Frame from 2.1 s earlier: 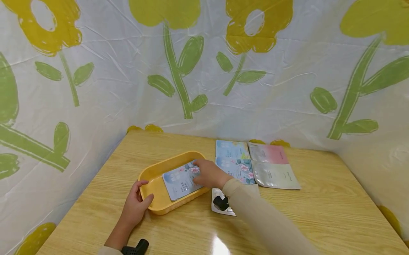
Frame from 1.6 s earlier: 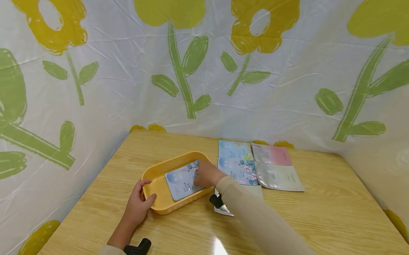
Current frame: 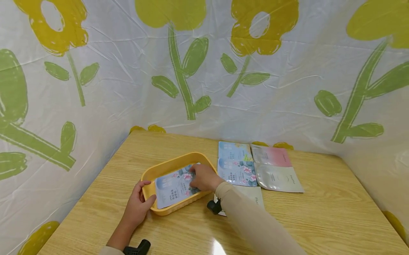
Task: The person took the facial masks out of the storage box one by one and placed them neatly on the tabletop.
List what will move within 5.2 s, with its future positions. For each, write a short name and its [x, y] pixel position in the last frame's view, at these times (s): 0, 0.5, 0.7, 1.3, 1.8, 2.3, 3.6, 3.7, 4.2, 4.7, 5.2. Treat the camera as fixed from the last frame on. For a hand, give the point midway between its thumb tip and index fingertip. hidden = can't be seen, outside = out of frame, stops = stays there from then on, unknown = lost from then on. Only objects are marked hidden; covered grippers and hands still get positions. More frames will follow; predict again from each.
blue floral facial mask packet: [178, 186] [179, 185] [180, 184] [181, 182] [183, 179] [188, 178] [246, 185] [250, 186] [277, 192] [294, 202] [293, 205]
right hand: [196, 178] [197, 179] [197, 178] [197, 174] [200, 171] [209, 172] [268, 182] [272, 183] [300, 190] [317, 197] [315, 203]

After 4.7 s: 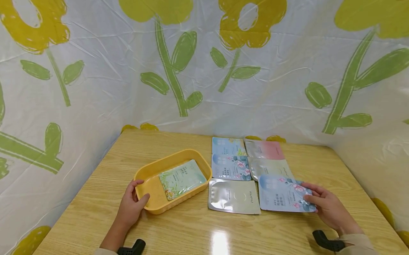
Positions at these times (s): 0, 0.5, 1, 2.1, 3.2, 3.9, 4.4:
blue floral facial mask packet: [286, 195] [286, 198] hidden [283, 201] stops

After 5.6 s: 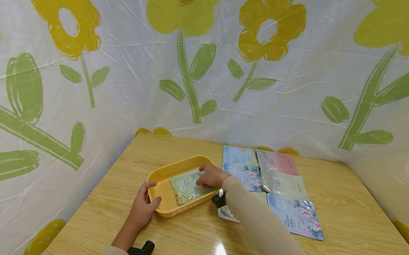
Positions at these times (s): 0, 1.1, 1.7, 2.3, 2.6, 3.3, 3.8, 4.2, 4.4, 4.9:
green leafy facial mask packet: [192, 186] [187, 189] [183, 190] [183, 189] [185, 189] [189, 186] [205, 177] [239, 200] [258, 219] [276, 247]
right hand: [204, 177] [201, 178] [199, 179] [199, 179] [197, 183] [202, 179] [221, 174] [254, 196] [273, 213] [290, 243]

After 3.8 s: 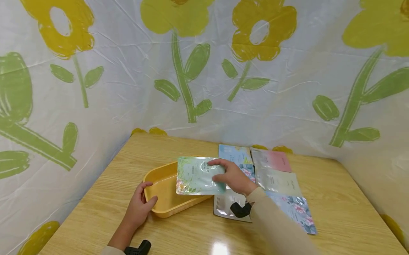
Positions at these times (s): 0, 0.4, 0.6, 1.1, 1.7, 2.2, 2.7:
green leafy facial mask packet: [201, 176] [234, 198] [253, 216] [270, 242] [273, 247] stops
right hand: [217, 172] [249, 193] [267, 209] [284, 238] [284, 245] stops

